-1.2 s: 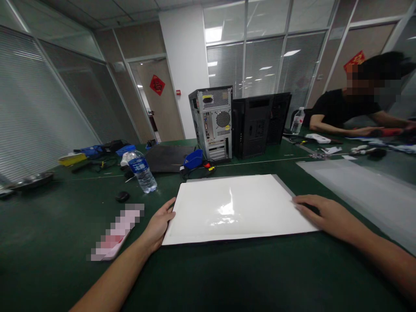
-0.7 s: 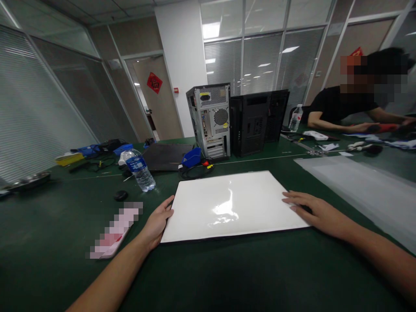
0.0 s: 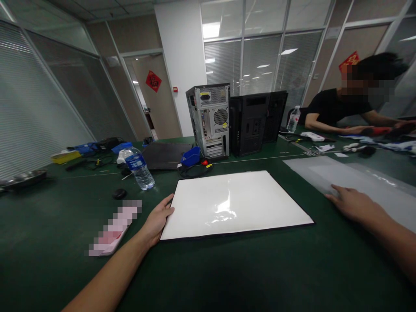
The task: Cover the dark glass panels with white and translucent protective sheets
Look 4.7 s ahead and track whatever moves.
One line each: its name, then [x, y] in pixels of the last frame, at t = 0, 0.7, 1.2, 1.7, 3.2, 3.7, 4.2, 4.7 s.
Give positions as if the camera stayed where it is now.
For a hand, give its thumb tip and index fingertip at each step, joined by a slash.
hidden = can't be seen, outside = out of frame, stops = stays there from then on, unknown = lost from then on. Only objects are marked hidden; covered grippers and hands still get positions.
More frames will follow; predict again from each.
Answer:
matte translucent sheet: [354, 191] [273, 198] [250, 196] [235, 201] [229, 203] stops
glossy translucent sheet: hidden [364, 191] [364, 191] [364, 191] [354, 192] [347, 192] [304, 199] [265, 200]
right hand: [327, 192]/[332, 187] [290, 204]/[278, 196] [290, 200]/[285, 189] [282, 213]/[274, 199] [318, 191]/[330, 186] [318, 191]/[327, 188] [286, 210]/[277, 192] [303, 196]/[308, 193]

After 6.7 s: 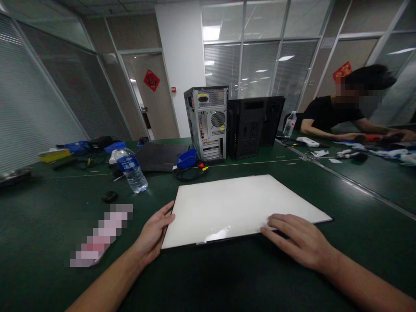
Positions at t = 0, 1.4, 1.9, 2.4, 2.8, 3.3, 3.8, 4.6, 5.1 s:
dark glass panel: [237, 217] hidden hidden [279, 232] [230, 214] [228, 209] stops
opaque white sheet: [235, 208] hidden hidden [370, 198] stops
glossy translucent sheet: [235, 208] hidden hidden [404, 206] [404, 206] [379, 202] [309, 207] [252, 204] [236, 205]
left hand: [178, 216]/[174, 202] [174, 213]/[179, 207] [177, 214]/[182, 209] [177, 208]/[190, 209] [174, 218]/[170, 199] [165, 206]/[171, 195] [164, 209]/[171, 196] [165, 211]/[172, 197] [173, 214]/[176, 200]

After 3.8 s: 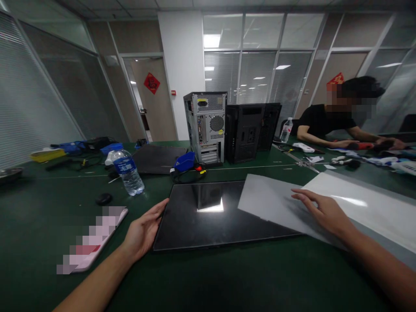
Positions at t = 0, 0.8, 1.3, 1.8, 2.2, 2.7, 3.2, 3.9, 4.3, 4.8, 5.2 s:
matte translucent sheet: [370, 206] [370, 206] [370, 206] [370, 206] [370, 206] [370, 206] [366, 205] [337, 221] [295, 212] [242, 217] [227, 216]
glossy translucent sheet: [306, 212] [250, 209] [234, 210] [227, 215] [228, 214] [229, 213] [223, 216] [223, 216] [223, 216] hidden hidden
left hand: [161, 212]/[168, 199] [162, 215]/[169, 200] [170, 218]/[173, 203] [175, 224]/[174, 204] [173, 227]/[174, 204] [171, 224]/[173, 204] stops
right hand: [298, 198]/[292, 193] [287, 210]/[280, 200] [283, 221]/[273, 206] [278, 224]/[264, 210] [275, 212]/[272, 199] [279, 211]/[273, 200] [319, 201]/[330, 198] [294, 198]/[289, 190] [290, 205]/[288, 201] [286, 206]/[281, 195] [284, 211]/[278, 206]

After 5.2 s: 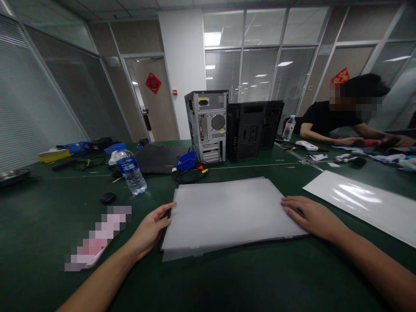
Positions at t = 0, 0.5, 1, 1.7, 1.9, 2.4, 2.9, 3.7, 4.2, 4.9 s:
glossy translucent sheet: [367, 202] [367, 202] [367, 202] [367, 202] [372, 204] [343, 220] [298, 209] [249, 211] [235, 211] [228, 212]
right hand: [286, 210]/[281, 205] [284, 209]/[283, 203] [282, 210]/[280, 205] [316, 197]/[320, 189] [328, 199]/[332, 200] [291, 205]/[289, 196] [294, 204]/[296, 199] [287, 208]/[283, 203] [284, 215]/[277, 206] [285, 212]/[276, 200]

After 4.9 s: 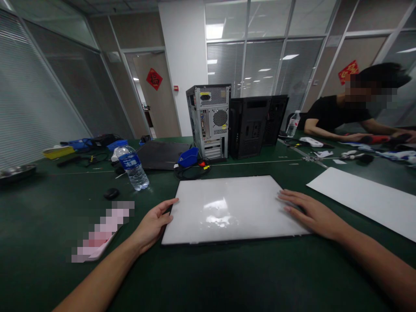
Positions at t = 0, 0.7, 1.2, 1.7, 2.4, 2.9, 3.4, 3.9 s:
opaque white sheet: [369, 198] [377, 202] [317, 206] [268, 214] [244, 213] [230, 207] stops
right hand: [288, 209]/[279, 197] [319, 196]/[320, 199] [301, 199]/[298, 199] [297, 199]/[294, 196] [287, 208]/[284, 199] [274, 220]/[268, 202] stops

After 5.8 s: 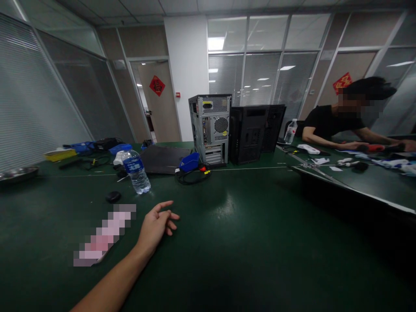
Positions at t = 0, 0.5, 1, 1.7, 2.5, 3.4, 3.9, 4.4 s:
dark glass panel: hidden hidden [248, 241] [232, 215] [191, 217] hidden hidden hidden
opaque white sheet: hidden hidden [361, 205] [354, 203] [259, 211] [232, 215] stops
glossy translucent sheet: [354, 206] [354, 206] [354, 206] [354, 206] [354, 206] [354, 206] [362, 213] [321, 208]
left hand: [173, 211]/[173, 202] [177, 211]/[176, 202] [183, 216]/[184, 206] [178, 212]/[177, 197] [177, 213]/[178, 201] [179, 217]/[180, 202] [180, 217]/[180, 203] [176, 223]/[179, 203]

